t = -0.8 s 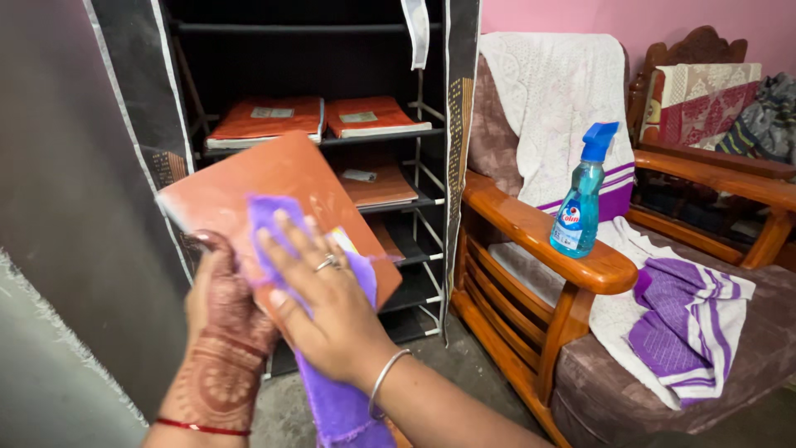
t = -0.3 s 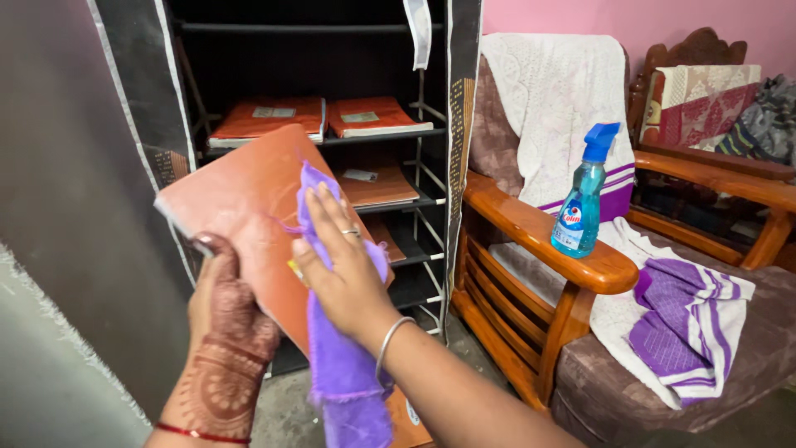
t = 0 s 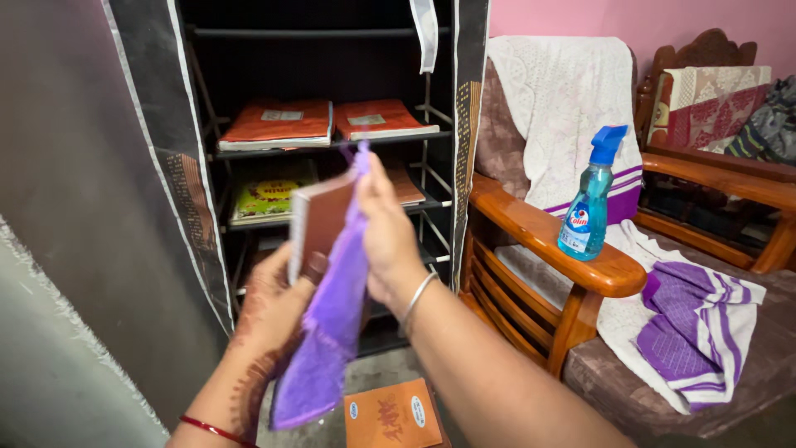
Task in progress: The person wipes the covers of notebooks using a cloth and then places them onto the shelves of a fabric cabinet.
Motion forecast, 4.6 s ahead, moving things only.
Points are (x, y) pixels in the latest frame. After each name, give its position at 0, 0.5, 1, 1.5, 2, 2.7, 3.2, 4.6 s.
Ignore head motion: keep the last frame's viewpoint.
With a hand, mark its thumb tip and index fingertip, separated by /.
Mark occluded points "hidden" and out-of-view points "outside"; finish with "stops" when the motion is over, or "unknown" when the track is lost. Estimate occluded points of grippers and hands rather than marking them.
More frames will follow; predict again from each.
orange-brown covered notebook: (326, 224) (345, 256) (289, 260) (338, 282) (327, 270) (324, 256) (324, 258) (301, 263)
purple cleaning cloth: (331, 305) (365, 333) (372, 344) (373, 285) (377, 264) (351, 293) (390, 272) (373, 299)
left hand: (322, 264)/(328, 257) (308, 314)/(279, 251) (273, 273)/(240, 252) (297, 289)/(299, 258) (277, 256)/(289, 246) (279, 240)/(285, 244) (281, 240)/(291, 254) (263, 272)/(259, 262)
right hand: (366, 180)/(368, 156) (389, 245)/(409, 204) (370, 246)/(384, 218) (304, 268)/(296, 211) (356, 220)/(359, 164) (324, 263)/(316, 200) (388, 212)/(393, 161) (368, 246)/(365, 195)

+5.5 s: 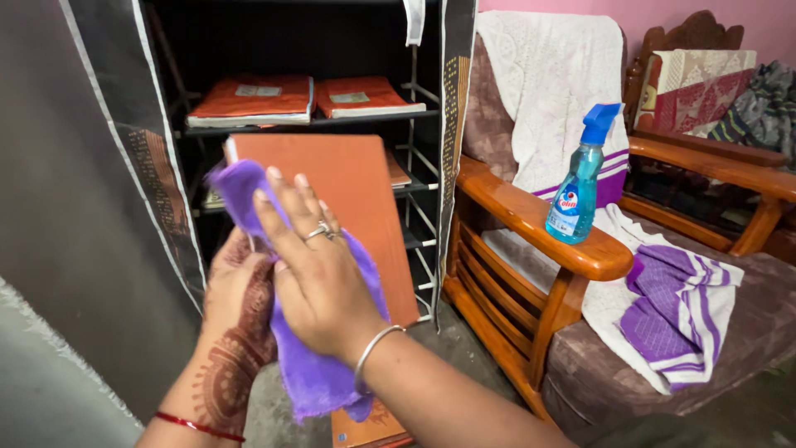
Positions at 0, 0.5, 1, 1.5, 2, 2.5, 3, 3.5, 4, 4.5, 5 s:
orange-brown covered notebook: (330, 230) (336, 261) (330, 259) (334, 266) (331, 269) (283, 259) (273, 271) (316, 259) (343, 283) (359, 287) (359, 288)
purple cleaning cloth: (305, 299) (340, 278) (380, 267) (384, 261) (360, 266) (328, 345) (324, 331) (346, 348) (350, 345) (364, 330) (384, 344)
left hand: (274, 256)/(274, 219) (291, 242)/(293, 236) (286, 236)/(295, 231) (296, 244)/(307, 240) (286, 248)/(294, 245) (251, 259)/(252, 246) (254, 257)/(245, 254) (327, 260)/(319, 257) (322, 319)/(293, 312) (335, 316)/(328, 297) (343, 311)/(324, 295)
right hand: (289, 268)/(259, 197) (322, 224)/(312, 160) (369, 209)/(369, 154) (382, 195)/(385, 141) (341, 215)/(329, 154) (292, 300)/(295, 246) (300, 352)/(282, 277) (358, 294)/(346, 274) (375, 297)/(375, 282) (389, 289)/(391, 280) (378, 307)/(398, 271)

